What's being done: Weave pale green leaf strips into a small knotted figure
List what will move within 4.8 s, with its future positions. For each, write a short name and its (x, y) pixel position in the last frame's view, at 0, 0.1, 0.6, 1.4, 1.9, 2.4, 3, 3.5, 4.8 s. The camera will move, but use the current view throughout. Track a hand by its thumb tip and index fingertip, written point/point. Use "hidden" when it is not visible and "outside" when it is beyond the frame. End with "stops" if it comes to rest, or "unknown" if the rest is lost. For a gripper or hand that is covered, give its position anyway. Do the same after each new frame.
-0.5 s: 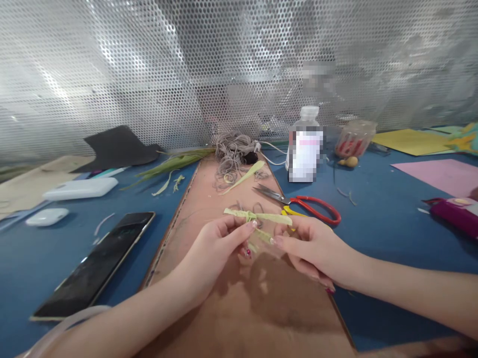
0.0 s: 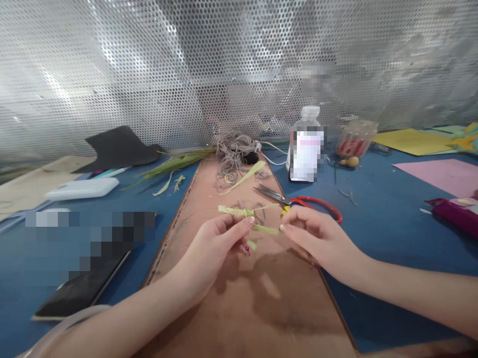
knotted pale green leaf strip figure: (248, 217) (247, 217) (261, 247) (258, 239) (258, 247) (254, 251) (262, 266) (256, 244) (262, 236)
left hand: (256, 219)/(255, 231) (261, 226)/(258, 236) (261, 226)/(259, 256) (247, 222)/(245, 246) (250, 227)/(244, 256) (240, 220)/(243, 240) (253, 242)/(261, 256) (244, 227)/(253, 239) (256, 227)/(252, 236)
right hand: (282, 226)/(286, 233) (290, 220)/(287, 221) (279, 251)/(271, 252) (290, 238)/(273, 239) (276, 273)/(295, 288) (285, 279)/(296, 291) (279, 258)/(272, 266) (291, 243)/(292, 254) (295, 229)/(283, 223)

